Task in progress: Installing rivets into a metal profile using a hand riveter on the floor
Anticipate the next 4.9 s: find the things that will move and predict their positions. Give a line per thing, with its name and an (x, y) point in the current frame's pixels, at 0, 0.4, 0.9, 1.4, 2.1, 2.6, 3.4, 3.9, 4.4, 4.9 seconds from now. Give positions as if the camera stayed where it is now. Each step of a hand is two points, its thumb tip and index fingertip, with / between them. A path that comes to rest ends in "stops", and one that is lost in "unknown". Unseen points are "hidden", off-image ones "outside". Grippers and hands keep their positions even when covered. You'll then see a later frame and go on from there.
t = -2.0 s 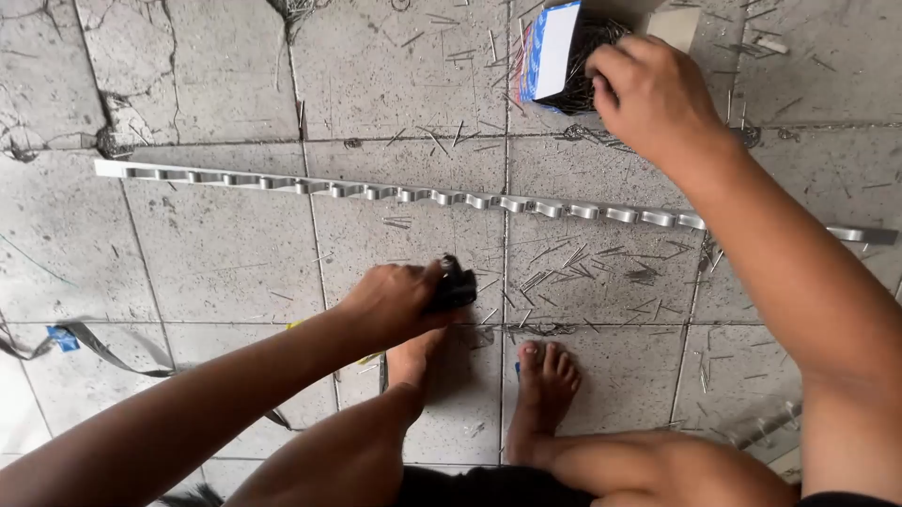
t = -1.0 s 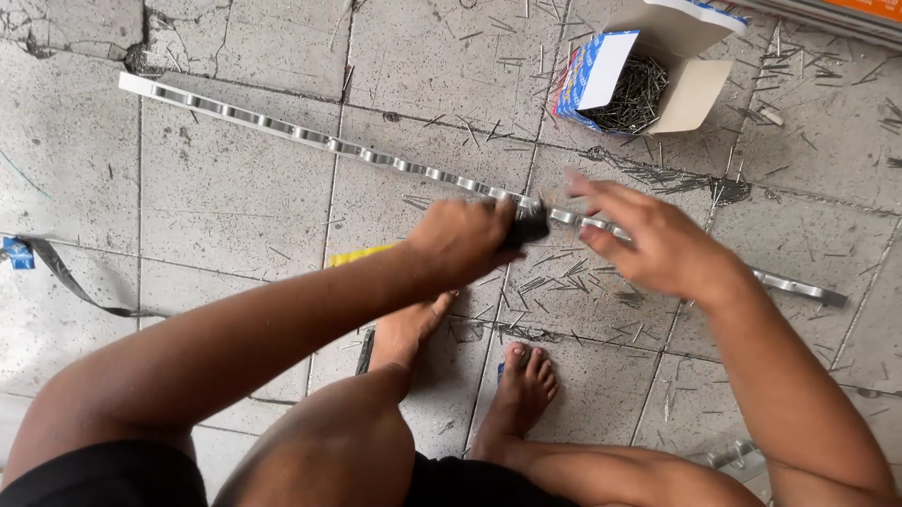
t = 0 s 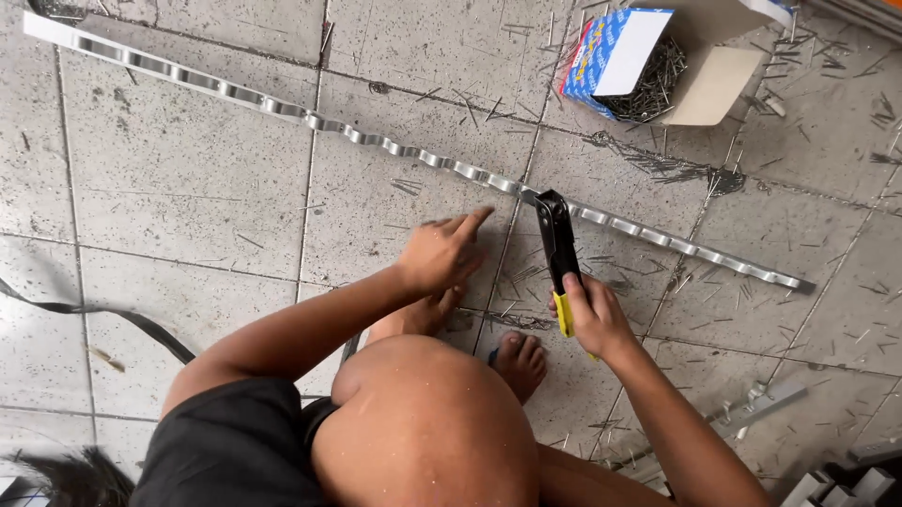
black hand riveter with yellow grips: (561, 256) (568, 253) (597, 254) (594, 267) (591, 266) (601, 272) (559, 255) (519, 257) (552, 276) (564, 274)
long silver profile with wavy strip: (451, 165) (451, 163) (497, 155) (512, 181) (538, 195) (539, 191) (513, 171) stops
left hand: (477, 255)/(486, 208) (484, 244)/(500, 193) (587, 271)/(572, 246) (580, 194)/(603, 245) (578, 202)/(607, 248) (585, 205)/(609, 251) (551, 278)/(564, 235) (507, 259)/(497, 245) (520, 271)/(529, 260) (535, 268)/(544, 256)
right hand: (562, 273)/(556, 306) (568, 271)/(566, 307) (576, 269)/(588, 291) (567, 332)/(594, 318) (576, 307)/(592, 307) (570, 325)/(595, 323) (653, 226)/(652, 233) (655, 63)/(657, 56) (631, 244)/(621, 238) (630, 260)/(622, 240)

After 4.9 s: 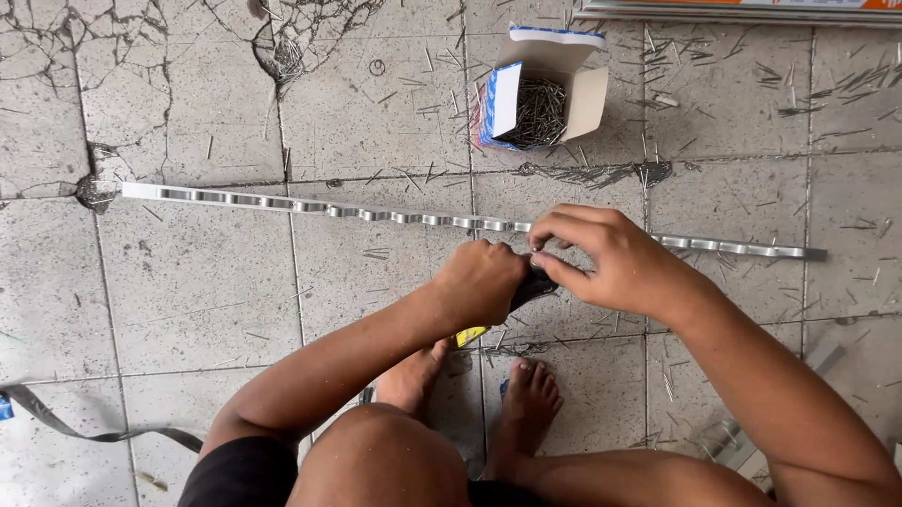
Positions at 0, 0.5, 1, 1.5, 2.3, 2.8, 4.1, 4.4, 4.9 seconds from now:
black hand riveter with yellow grips: (521, 290) (546, 238) (545, 280) (551, 277) (563, 296) (558, 292) (563, 288) stops
long silver profile with wavy strip: (472, 223) (472, 223) (472, 223) (449, 227) (475, 229) (492, 235) (495, 235) stops
small silver rivet: (534, 253) (493, 179) hidden hidden hidden hidden hidden hidden hidden
left hand: (495, 291)/(500, 280) (577, 233)/(554, 224) (520, 289)/(509, 271) (488, 287)/(486, 239) (548, 241)/(572, 274) (535, 236)/(573, 278) (539, 233)/(571, 278) (551, 238)/(567, 271) (547, 235)/(576, 276)
right hand: (545, 254)/(533, 241) (529, 314)/(525, 298) (549, 310)/(557, 339) (560, 306)/(572, 334) (584, 336)/(594, 345) (572, 345)/(596, 345) (565, 329)/(570, 335) (592, 365)/(605, 345) (561, 330)/(581, 335)

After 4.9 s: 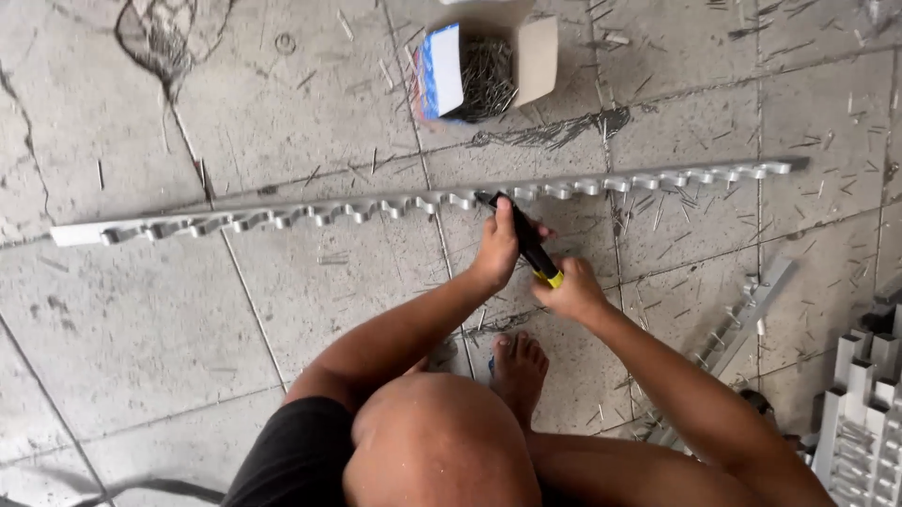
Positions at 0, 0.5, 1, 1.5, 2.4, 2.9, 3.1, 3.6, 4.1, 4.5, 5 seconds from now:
black hand riveter with yellow grips: (530, 244) (524, 248) (452, 275) (466, 269) (536, 245) (518, 247) (517, 242) (520, 234) (521, 238) (534, 245) (540, 248)
long silver profile with wavy strip: (451, 197) (460, 189) (460, 189) (460, 189) (460, 189) (460, 189) (460, 189) (449, 198) (459, 201) (470, 199) (470, 192)
left hand: (500, 194)/(537, 229) (542, 268)/(531, 243) (454, 311)/(444, 282) (453, 307)/(448, 268) (549, 204)/(536, 216) (501, 209)/(500, 225) (500, 210)/(505, 232) (488, 185)/(524, 215) (484, 190)/(523, 218) (487, 193)/(524, 216) (512, 203)/(534, 228)
right hand: (531, 283)/(552, 283) (583, 323)/(591, 317) (468, 50)/(469, 55) (460, 183)/(452, 183) (526, 298)/(536, 300) (521, 291)/(528, 294) (539, 285)/(545, 286) (533, 275)/(542, 265) (537, 276)/(545, 269) (546, 305)/(570, 272) (583, 310)/(581, 290)

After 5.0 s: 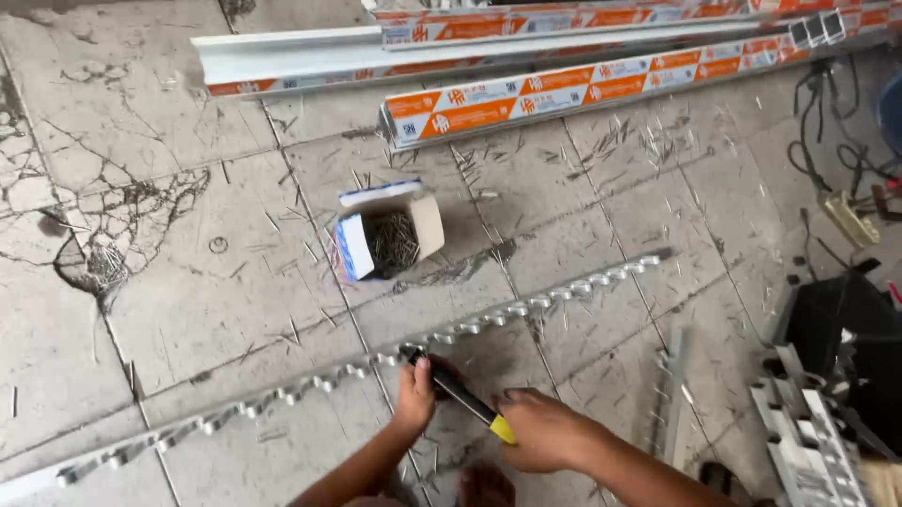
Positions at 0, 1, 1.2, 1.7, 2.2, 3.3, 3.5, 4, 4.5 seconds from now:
black hand riveter with yellow grips: (461, 393) (465, 387) (465, 390) (450, 388) (396, 471) (458, 450) (461, 448) (474, 403) (464, 401)
long silver profile with wavy strip: (388, 356) (389, 367) (390, 373) (443, 346) (443, 346) (443, 346) (443, 346) (443, 346) (438, 360)
left hand: (426, 357)/(452, 375) (428, 346)/(464, 368) (432, 353)/(468, 372) (462, 405)/(445, 377) (418, 498)/(398, 462) (449, 481)/(434, 449) (446, 478)/(436, 446) (475, 371)/(467, 390) (443, 372)/(454, 400)
right hand: (513, 444)/(507, 425) (479, 440)/(490, 429) (486, 429)/(494, 433) (533, 458)/(535, 450) (398, 233)/(396, 235) (458, 395)/(433, 377) (456, 397)/(430, 381) (468, 481)/(469, 440) (483, 447)/(501, 438)

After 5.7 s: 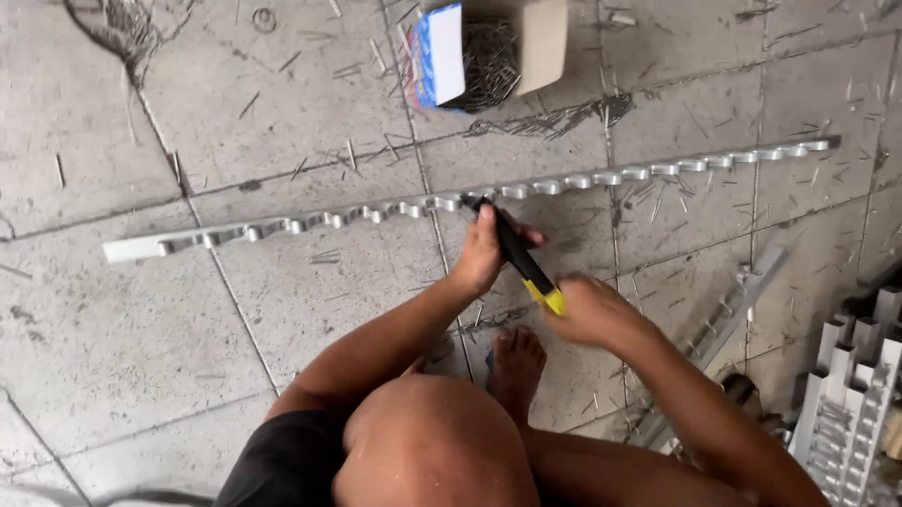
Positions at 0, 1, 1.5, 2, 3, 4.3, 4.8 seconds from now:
black hand riveter with yellow grips: (517, 256) (505, 244) (492, 247) (432, 280) (492, 277) (509, 279) (508, 278)
long silver profile with wavy strip: (500, 193) (497, 195) (493, 172) stops
left hand: (482, 200)/(517, 231) (468, 196)/(510, 224) (512, 278)/(491, 235) (448, 317)/(430, 287) (476, 314)/(477, 272) (485, 311)/(497, 265) (492, 315)/(498, 268)
right hand: (549, 318)/(561, 313) (517, 286)/(527, 289) (567, 309)/(565, 299) (468, 71)/(466, 51) (514, 218)/(483, 192) (521, 219)/(505, 200) (510, 237)/(497, 204)

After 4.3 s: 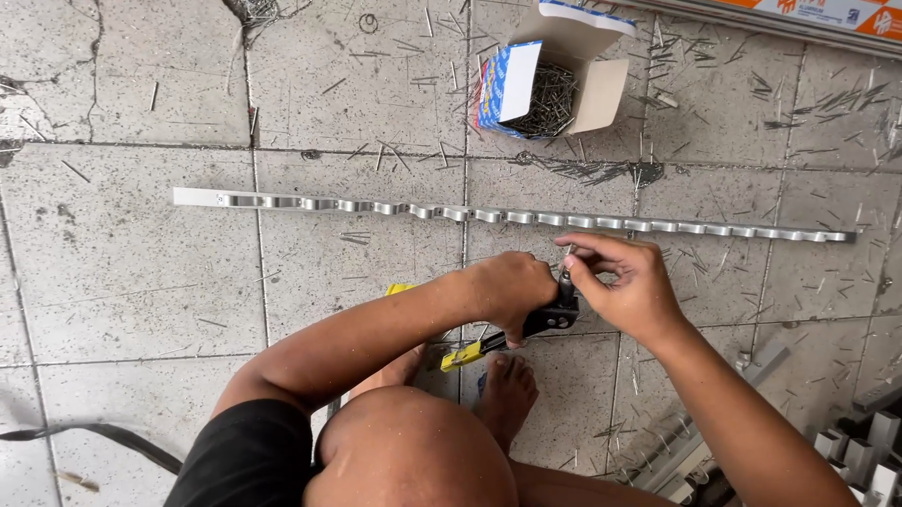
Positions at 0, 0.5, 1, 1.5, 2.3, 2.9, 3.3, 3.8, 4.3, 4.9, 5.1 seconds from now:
black hand riveter with yellow grips: (536, 318) (536, 317) (517, 267) (524, 270) (550, 272) (535, 264) (538, 263) (520, 273) (523, 284) (533, 285) (536, 275)
long silver profile with wavy strip: (521, 217) (521, 217) (521, 217) (526, 219) (554, 219) (536, 219) (548, 220) (553, 226) (552, 222) (556, 222) (559, 225)
left hand: (505, 344)/(527, 302) (513, 349)/(528, 305) (534, 227)/(520, 245) (522, 233)/(517, 254) (550, 228)/(539, 274) (518, 208)/(542, 242) (506, 201)/(541, 240) (481, 211)/(519, 252) (483, 217)/(521, 259) (495, 210)/(527, 256) (508, 205)/(532, 252)
right hand: (572, 259)/(562, 238) (560, 273)/(552, 240) (498, 318)/(516, 323) (524, 320)/(542, 321) (543, 313)/(558, 323) (533, 312)/(550, 308) (535, 305)/(560, 308) (524, 320)/(545, 318) (542, 365)/(560, 305) (563, 367)/(552, 323) (526, 335)/(546, 327)

